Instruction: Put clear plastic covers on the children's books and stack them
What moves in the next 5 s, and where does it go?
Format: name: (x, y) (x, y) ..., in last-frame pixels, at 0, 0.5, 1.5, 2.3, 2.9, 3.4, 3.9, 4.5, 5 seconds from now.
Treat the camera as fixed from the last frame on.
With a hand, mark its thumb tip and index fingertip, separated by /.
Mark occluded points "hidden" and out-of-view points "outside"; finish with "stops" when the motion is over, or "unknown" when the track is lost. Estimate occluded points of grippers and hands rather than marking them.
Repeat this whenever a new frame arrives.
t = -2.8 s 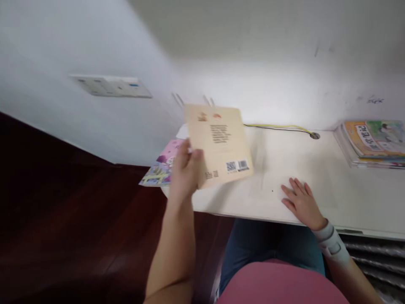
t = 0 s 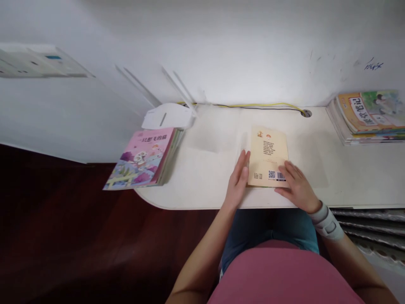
yellow children's picture book: (269, 157) (277, 153) (274, 159) (275, 158) (272, 163) (272, 164) (265, 170) (268, 164) (273, 159)
clear plastic book cover: (280, 159) (280, 159) (280, 159) (285, 160) (277, 163) (277, 163) (275, 168) (271, 164) (275, 160)
left hand: (247, 168)/(244, 151) (296, 176)/(308, 155) (303, 177)/(307, 168) (302, 169)/(298, 168) (295, 132)/(292, 134) (296, 137)/(295, 132) (291, 141)/(289, 140) (298, 139)/(299, 140) (303, 136)/(305, 124)
right hand: (277, 188)/(278, 167) (304, 175)/(302, 163) (311, 171)/(311, 159) (294, 186)/(301, 162) stops

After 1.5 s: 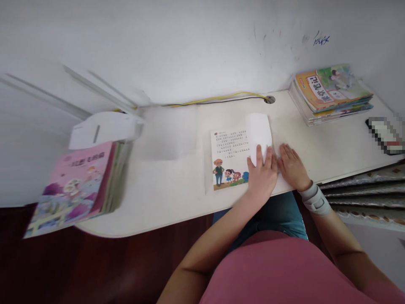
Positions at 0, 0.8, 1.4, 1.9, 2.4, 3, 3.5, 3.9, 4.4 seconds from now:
yellow children's picture book: (242, 155) (245, 153) (246, 158) (246, 159) (241, 167) (240, 161) (244, 155) (246, 152) (245, 148)
clear plastic book cover: (253, 156) (254, 153) (250, 157) (249, 157) (247, 163) (242, 160) (245, 155) (248, 153) (249, 149)
left hand: (272, 167)/(276, 157) (269, 160)/(266, 159) (260, 122)/(258, 125) (262, 127)/(260, 122) (256, 133)/(256, 132) (263, 129)/(266, 129) (267, 125)/(268, 112) (268, 162)/(261, 142) (267, 161)/(264, 140)
right hand: (280, 159)/(279, 147) (266, 178)/(270, 152) stops

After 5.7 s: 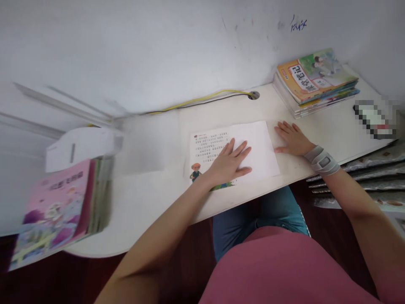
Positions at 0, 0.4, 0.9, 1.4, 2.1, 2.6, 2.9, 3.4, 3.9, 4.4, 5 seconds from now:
yellow children's picture book: (232, 155) (230, 156) (228, 159) (231, 157) (232, 162) (232, 162) (232, 162) (239, 160) (237, 156) (241, 154) (248, 153)
clear plastic book cover: (238, 155) (236, 156) (235, 158) (237, 157) (234, 161) (238, 159) (239, 160) (241, 158) (240, 155) (245, 154) (250, 152)
left hand: (250, 170)/(250, 148) (261, 149)/(253, 126) (259, 154)/(254, 129) (241, 128)/(240, 125) (198, 134)/(196, 136) (193, 137)/(193, 142) (189, 142)/(188, 146) (255, 143)/(243, 131) (259, 171)/(250, 143) (268, 167)/(258, 141) (268, 164)/(255, 138)
right hand: (272, 149)/(274, 127) (269, 142)/(267, 125) (268, 147)/(264, 128) (269, 147)/(266, 129) (233, 128)/(236, 128) (240, 125)/(243, 126) (238, 124)/(242, 126) (238, 129)/(239, 123) (280, 163)/(273, 131) unknown

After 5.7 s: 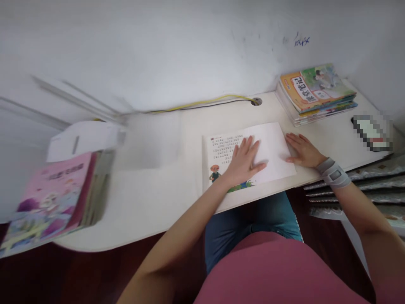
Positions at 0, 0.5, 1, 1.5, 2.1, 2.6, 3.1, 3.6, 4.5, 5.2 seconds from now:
yellow children's picture book: (246, 157) (240, 162) (264, 149) (267, 154) (259, 157) (249, 159) (256, 155) (252, 157) (257, 159) (259, 160)
clear plastic book cover: (248, 157) (240, 160) (240, 160) (240, 160) (240, 160) (239, 160) (236, 161) (231, 162) (230, 164) (237, 164)
left hand: (264, 165)/(256, 143) (199, 159)/(197, 156) (266, 166)/(268, 152) (266, 175)/(254, 156) (272, 181)/(255, 155) (237, 181)/(234, 159) (223, 176)/(217, 161) (235, 183)/(216, 160) (232, 181)/(215, 160) (229, 147)/(224, 134)
right hand: (286, 160)/(285, 137) (247, 186)/(248, 170) (291, 149)/(279, 137) (288, 156)/(288, 142) (258, 156)/(250, 131) (207, 169)/(200, 152) (229, 158)/(222, 150) (225, 157)/(218, 146) (233, 146)/(236, 129) (234, 150)/(239, 137)

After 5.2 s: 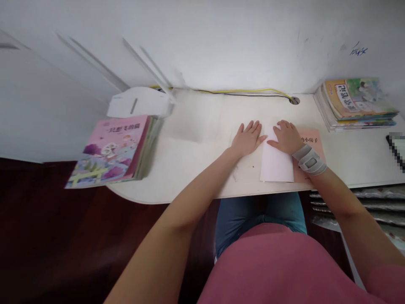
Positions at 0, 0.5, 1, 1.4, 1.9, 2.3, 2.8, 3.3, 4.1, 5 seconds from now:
yellow children's picture book: (292, 155) (292, 156) (291, 156) (291, 156) (289, 153) (290, 154) (290, 155) (290, 155) (289, 155) (284, 154)
left hand: (265, 137)/(260, 125) (264, 136)/(260, 126) (264, 136)/(260, 128) (262, 134)/(259, 125) (234, 137)/(242, 137) (243, 139)/(244, 138) (239, 137)/(252, 132) (240, 138)/(250, 132) (249, 157)/(239, 142) (249, 157)/(242, 141)
right hand: (268, 141)/(273, 130) (269, 143)/(273, 134) (265, 141)/(269, 131) (272, 181)/(268, 160) (277, 161)/(274, 142) (277, 162)/(273, 147) (276, 161)/(272, 147) (276, 162)/(272, 148) (276, 157)/(275, 134) (268, 155)/(271, 133)

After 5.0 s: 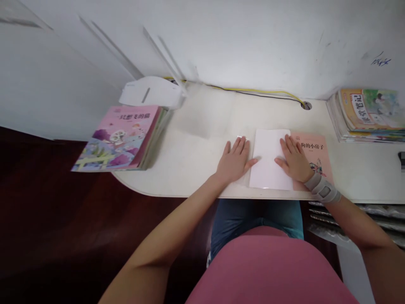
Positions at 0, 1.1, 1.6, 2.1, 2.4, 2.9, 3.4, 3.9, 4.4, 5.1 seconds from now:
yellow children's picture book: (292, 160) (293, 175) (285, 167) (284, 167) (285, 161) (280, 158) (282, 161) (278, 159) (278, 159) (281, 157)
clear plastic book cover: (277, 160) (295, 175) (288, 166) (292, 170) (288, 161) (282, 156) (284, 159) (280, 157) (279, 153) (282, 153)
left hand: (256, 159)/(250, 142) (288, 151)/(296, 144) (307, 176)/(308, 150) (296, 156)/(287, 127) (273, 146)/(263, 130) (271, 159)/(250, 135) (276, 161)/(266, 142) (252, 146)/(246, 140) (254, 132)/(254, 134) (282, 153)/(275, 138)
right hand: (275, 160)/(280, 138) (314, 148)/(285, 141) (343, 179)/(341, 156) (316, 196)/(332, 176) (301, 181)/(307, 166) (309, 154)/(311, 146) (301, 155)/(301, 140) (312, 150)/(315, 150) (306, 140)/(303, 139) (305, 140)/(302, 133)

